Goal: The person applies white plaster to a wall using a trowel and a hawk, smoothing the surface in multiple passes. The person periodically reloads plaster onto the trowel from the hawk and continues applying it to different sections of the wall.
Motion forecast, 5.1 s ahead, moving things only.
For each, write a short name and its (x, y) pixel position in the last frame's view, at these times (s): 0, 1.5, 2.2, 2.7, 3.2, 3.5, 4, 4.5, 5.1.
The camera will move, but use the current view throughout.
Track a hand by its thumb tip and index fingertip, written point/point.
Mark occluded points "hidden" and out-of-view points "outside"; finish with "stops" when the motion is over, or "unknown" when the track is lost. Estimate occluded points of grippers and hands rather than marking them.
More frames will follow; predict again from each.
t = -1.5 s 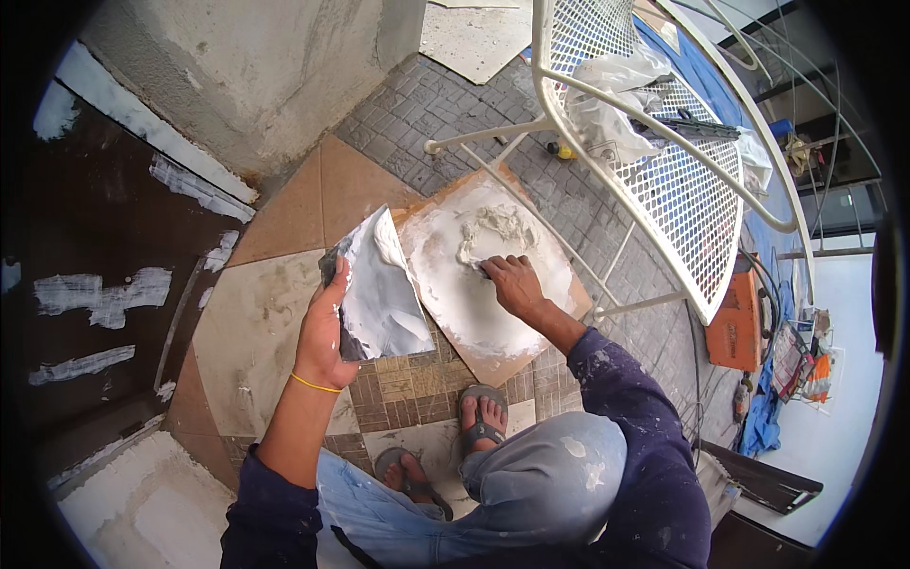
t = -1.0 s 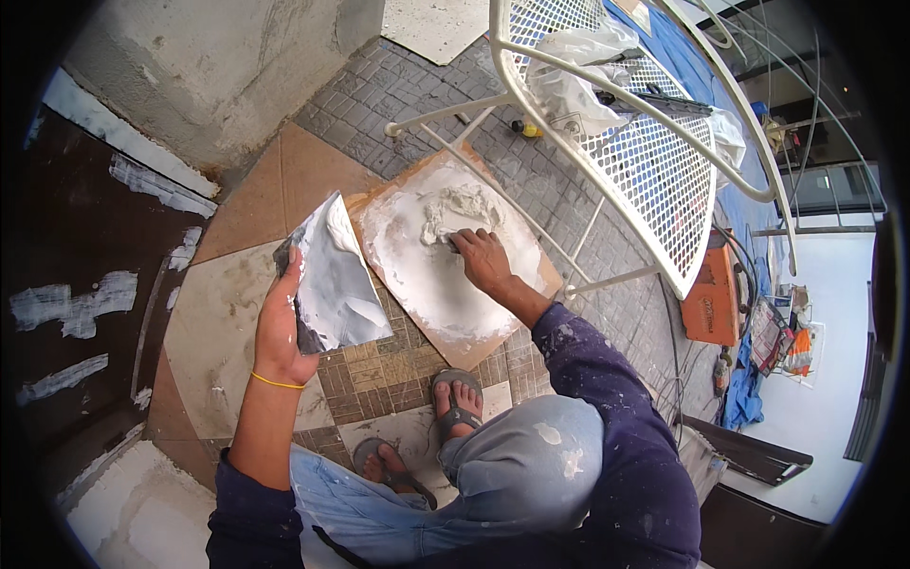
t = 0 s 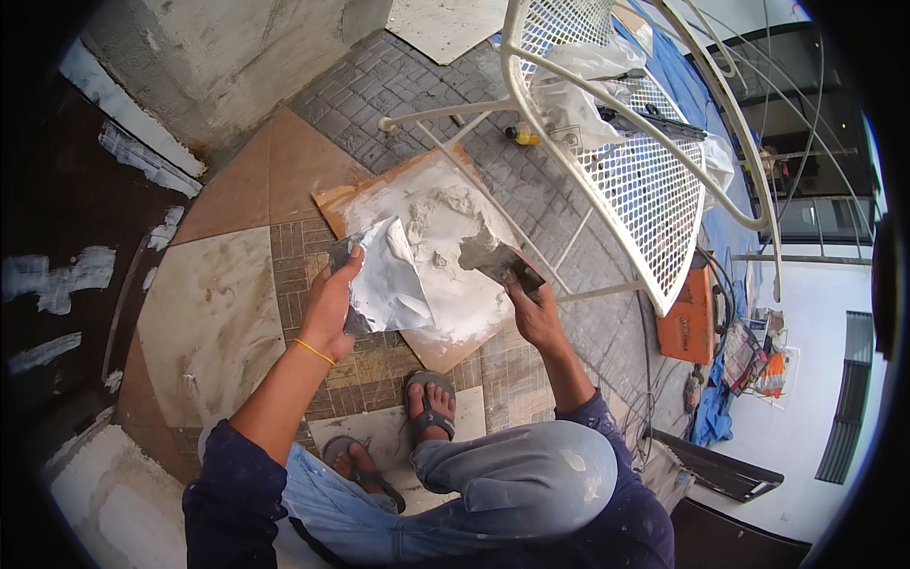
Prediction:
wide metal plastering blade (hawk): (384, 282) (300, 265) (407, 279) (384, 275) (398, 293) (530, 475) hidden hidden hidden
small dark metal scraper (trowel): (498, 262) (433, 241) (506, 281) (496, 288) (476, 253) (780, 306) hidden hidden hidden
left hand: (358, 250)/(374, 252) (256, 241)/(291, 226) (373, 242)/(400, 243) (338, 235)/(377, 234) (319, 234)/(379, 231) (69, 464)/(338, 282) unknown
right hand: (505, 279)/(496, 255) (447, 254)/(429, 248) (493, 304)/(487, 271) (479, 311)/(471, 289) (487, 278)/(457, 250) (779, 377)/(796, 309) unknown

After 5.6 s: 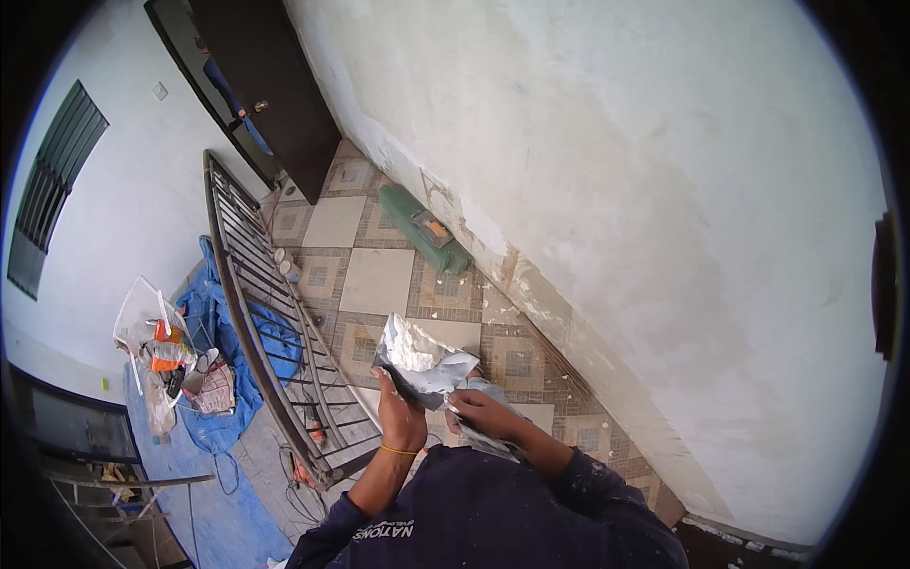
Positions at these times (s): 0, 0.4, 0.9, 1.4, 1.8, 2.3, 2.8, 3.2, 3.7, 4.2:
wide metal plastering blade (hawk): (421, 361) (373, 264) (367, 196) (345, 192) (348, 138) (371, 69) (371, 60) (371, 66) (373, 62) (347, 71)
small dark metal scraper (trowel): (483, 438) (418, 308) (405, 235) (390, 178) (406, 132) (420, 90) (406, 88) (408, 95) (408, 91) (385, 94)
left hand: (374, 371)/(404, 352) (323, 298)/(355, 288) (351, 398)/(359, 408) (421, 368)/(429, 378) (486, 397)/(496, 399) (492, 412)/(498, 416) (466, 416)/(468, 420) (409, 475)/(409, 478) (366, 451)/(363, 450) (375, 438)/(375, 437)
right hand: (447, 400)/(441, 410) (391, 283)/(401, 311) (379, 210)/(384, 225) (365, 185)/(385, 187) (373, 133)/(388, 138) (392, 75)/(399, 86) (388, 70)/(392, 84) (387, 76)/(395, 90) (388, 71)/(396, 85) (365, 79)/(370, 89)

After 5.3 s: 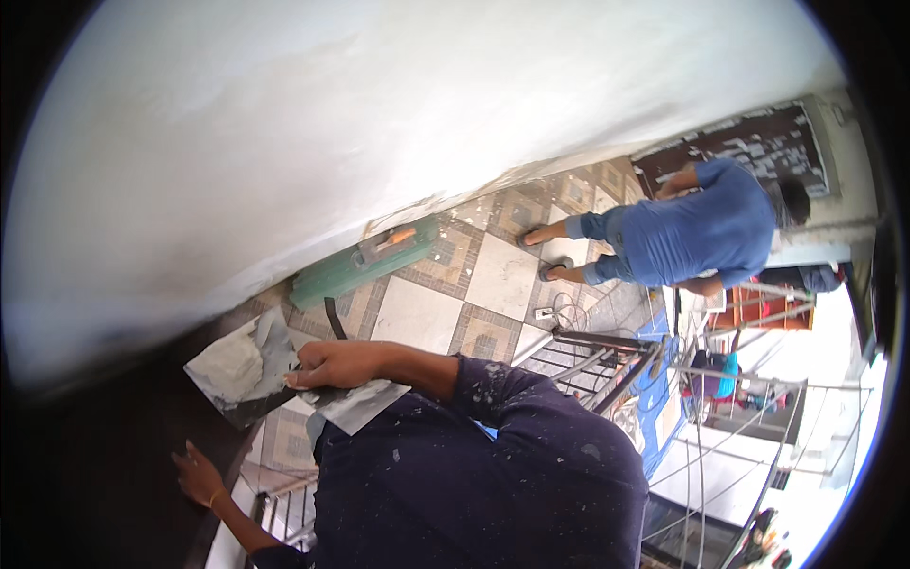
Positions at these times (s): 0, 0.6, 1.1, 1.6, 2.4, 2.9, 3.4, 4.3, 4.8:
wide metal plastering blade (hawk): (245, 370) (215, 376) (210, 371) (283, 367) (151, 376) (92, 369) (96, 369) (107, 393) (116, 391)
small dark metal scraper (trowel): (355, 401) (291, 450) (279, 446) (290, 457) (232, 478) (133, 434) (204, 341) (218, 323) (211, 309)
plain dark brown door with brass knob: (128, 462) (170, 412) (158, 384) (205, 509) stops
left hand: (188, 443)/(174, 451) (187, 391)/(188, 396) (179, 396)/(180, 400) (200, 384)/(213, 364) (122, 345)/(154, 347) (67, 372)/(79, 354) (82, 338)/(100, 339) (95, 359)/(110, 363) (105, 361)/(119, 367)
right hand: (285, 382)/(330, 384) (239, 404)/(276, 425) (235, 400)/(264, 419) (278, 409)/(286, 437) (230, 481)/(236, 480) (146, 454)/(119, 436) (208, 346)/(208, 334) (219, 325)/(219, 318) (213, 306)/(213, 301)

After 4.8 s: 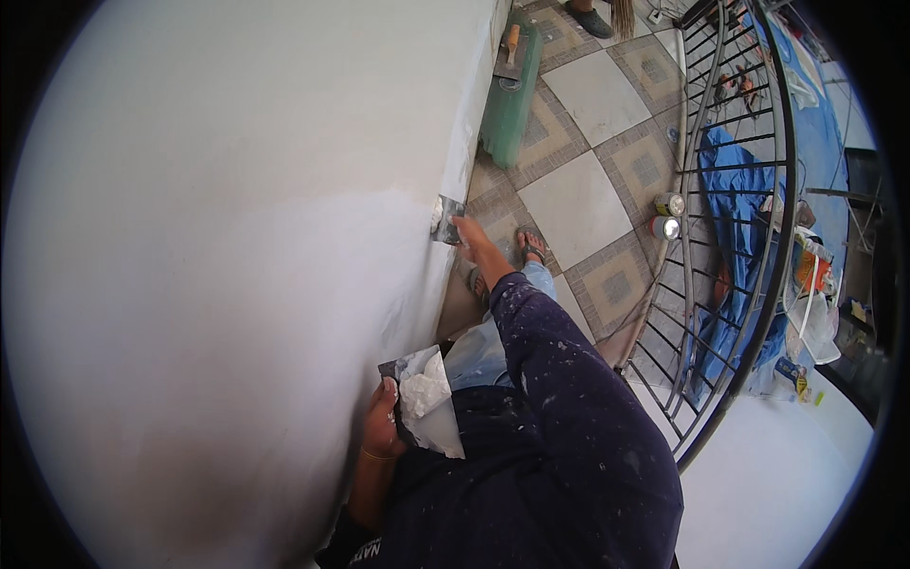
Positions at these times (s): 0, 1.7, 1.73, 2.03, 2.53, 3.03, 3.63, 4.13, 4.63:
wide metal plastering blade (hawk): (425, 400) (435, 436) (435, 442) (419, 486) (400, 459) (454, 417) (468, 464) (500, 453) (321, 490)
small dark metal scraper (trowel): (448, 220) (589, 397) (601, 391) (610, 447) (534, 444) (626, 405) (584, 500) (621, 436) (530, 430)
left hand: (381, 379)/(407, 367) (366, 428)/(409, 384) (359, 439)/(397, 394) (347, 504)/(383, 465) (331, 461)/(356, 420) (370, 406)/(429, 364) (390, 456)/(440, 415) (401, 451)/(460, 397) (329, 529)/(279, 506)
right hand: (447, 214)/(442, 213) (593, 427)/(534, 461) (609, 419)/(549, 451) (626, 470)/(564, 506) (548, 457)/(516, 470) (631, 427)/(579, 446) (617, 518)/(555, 535) (652, 433)/(573, 493) (563, 440)/(519, 452)

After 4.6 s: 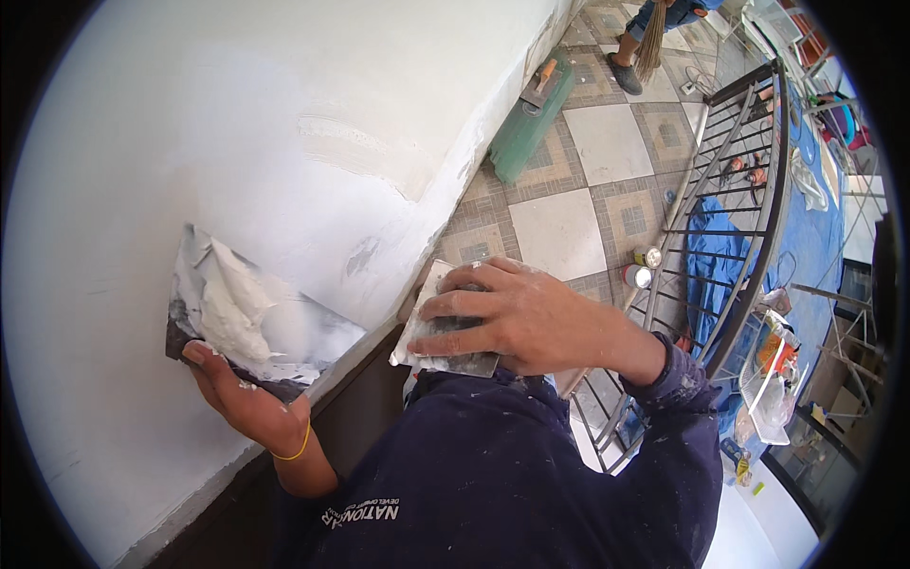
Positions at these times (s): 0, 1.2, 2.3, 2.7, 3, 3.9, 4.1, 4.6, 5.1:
wide metal plastering blade (hawk): (253, 320) (352, 390) (317, 291) (321, 308) (256, 316) (349, 391) (354, 380) (365, 323) (284, 295)
small dark metal scraper (trowel): (446, 321) (394, 189) (356, 357) (443, 268) (423, 292) (419, 178) (398, 139) (132, 20) (348, 373)
left hand: (242, 353)/(210, 327) (331, 375)/(351, 369) (298, 310)/(341, 293) (260, 291)/(289, 266) (278, 362)/(215, 313) (322, 375)/(344, 367) (328, 365)/(351, 358) (345, 364)/(367, 354) (279, 332)/(308, 321)
right hand: (475, 347)/(431, 338) (388, 191)/(396, 185) (383, 384)/(331, 402) (468, 318)/(402, 303) (447, 299)/(413, 277) (420, 173)/(422, 170) (395, 140)/(398, 142) (103, 95)/outside (373, 387)/(323, 415)

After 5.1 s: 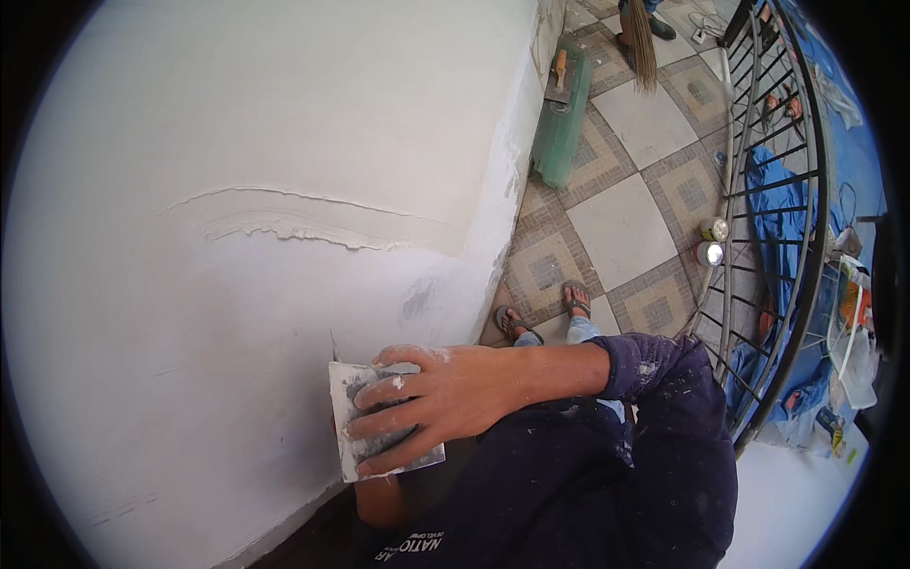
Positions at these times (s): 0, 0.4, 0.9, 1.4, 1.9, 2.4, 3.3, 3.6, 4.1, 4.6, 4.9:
wide metal plastering blade (hawk): (336, 351) (401, 386) (425, 401) (445, 391) (479, 346) (486, 323) (422, 395) (439, 397) (475, 354) (486, 329) (432, 351)
small dark metal scraper (trowel): (384, 420) (506, 243) (511, 224) (488, 214) (439, 169) (171, 142) (494, 251) (481, 240) (420, 210) (197, 189) (167, 403)
left hand: (338, 384)/(360, 372) (369, 363)/(390, 350) (398, 378)/(423, 373) (418, 373)/(443, 370) (452, 319)/(478, 311) (450, 308)/(483, 300) (387, 371)/(414, 364) (411, 375)/(439, 372) (451, 332)/(479, 328) (451, 309)/(482, 302) (386, 331)/(427, 311)
right hand: (411, 429)/(359, 458) (505, 258)/(502, 231) (509, 222)/(507, 223) (484, 206)/(485, 209) (434, 160)/(438, 158) (143, 154)/(185, 128) (490, 249)/(488, 247) (479, 236)/(477, 237) (416, 202)/(411, 202) (182, 187)/(202, 171) (223, 443)/(155, 406)

